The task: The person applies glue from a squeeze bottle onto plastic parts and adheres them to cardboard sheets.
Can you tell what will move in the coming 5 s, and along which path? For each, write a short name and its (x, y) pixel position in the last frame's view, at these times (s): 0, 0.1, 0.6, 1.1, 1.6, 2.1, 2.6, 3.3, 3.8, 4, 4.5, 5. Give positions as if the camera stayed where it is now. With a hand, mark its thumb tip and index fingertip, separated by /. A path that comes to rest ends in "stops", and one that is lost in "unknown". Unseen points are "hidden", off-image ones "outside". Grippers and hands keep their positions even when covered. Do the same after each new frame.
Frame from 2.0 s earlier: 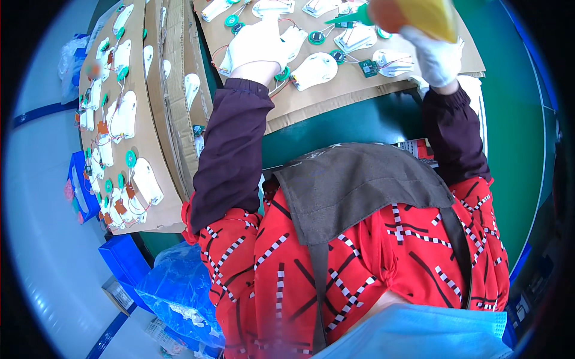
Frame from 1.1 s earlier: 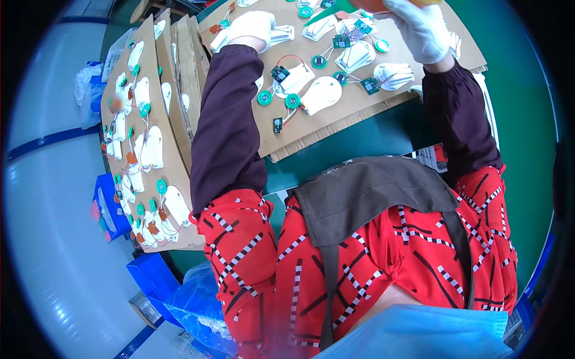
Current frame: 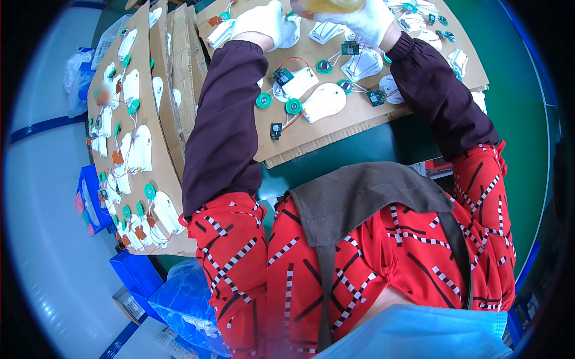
amber glue squeeze bottle with green nozzle: (328, 5) (325, 5) (324, 6) (320, 8) (337, 7) (327, 7) (342, 7) (322, 8) (308, 9) (317, 9) (355, 0) (493, 29)
white plastic part with wires: (288, 31) (287, 32) (287, 33) (286, 33) (285, 36) (286, 35) (285, 37) (287, 37) (286, 38) (288, 37) (302, 30) (279, 35)
left hand: (288, 19)/(272, 18) (292, 25)/(271, 25) (293, 27)/(273, 30) (294, 29)/(274, 28) (298, 23)/(274, 28) (294, 26)/(272, 28) (296, 22)/(277, 29) (296, 24)/(273, 30) (296, 26)/(275, 31) (298, 24)/(276, 28) (304, 27)/(284, 27) (260, 8)/outside
right hand: (315, 16)/outside (314, 15)/outside (317, 16)/outside (313, 15)/outside (329, 16)/outside (316, 17)/outside (332, 18)/outside (321, 15)/outside (317, 14)/outside (327, 13)/outside (420, 25)/outside (506, 39)/(486, 18)

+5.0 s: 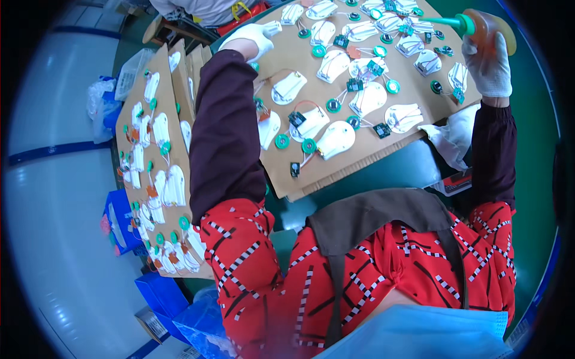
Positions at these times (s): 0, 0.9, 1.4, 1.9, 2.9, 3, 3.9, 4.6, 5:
amber glue squeeze bottle with green nozzle: (486, 33) outside (309, 7) (307, 11) (328, 11) (328, 12) (505, 71) (510, 104) (498, 98)
white plastic part with wires: hidden (279, 40) (282, 41) (286, 42) (296, 48) (293, 50) (288, 50) (289, 60) (290, 68)
left hand: (272, 46)/(269, 37) (274, 29)/(266, 27) (289, 33)/(272, 24) (300, 38)/(277, 35) (307, 45)/(286, 40) (305, 47)/(285, 43) (299, 47)/(275, 46) (296, 57)/(248, 32) (250, 28)/(246, 18)
right hand: (499, 40)/(479, 22) (321, 8)/outside (298, 23)/outside (291, 24)/outside (317, 32)/(314, 8) (315, 35)/(316, 8) (511, 80)/(501, 61) (517, 111)/(507, 90) (506, 107)/(493, 83)

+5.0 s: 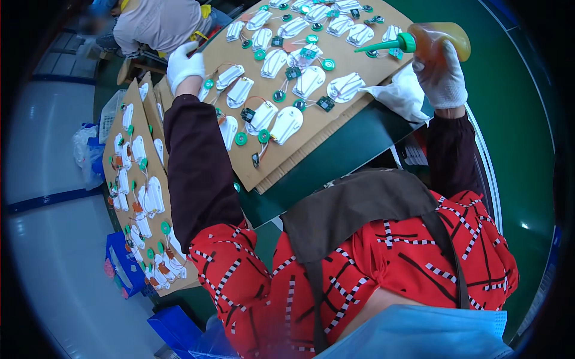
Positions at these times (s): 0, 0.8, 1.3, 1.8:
amber glue squeeze bottle with green nozzle: (438, 43) (412, 50) (425, 55) (428, 61)
left hand: (196, 53)/(193, 45) (289, 85)/(286, 79) (334, 90)/(329, 87) (332, 89)/(326, 85)
right hand: (448, 47)/(429, 31) (419, 53)/(404, 40) (429, 55)/(419, 46) (432, 63)/(423, 53)

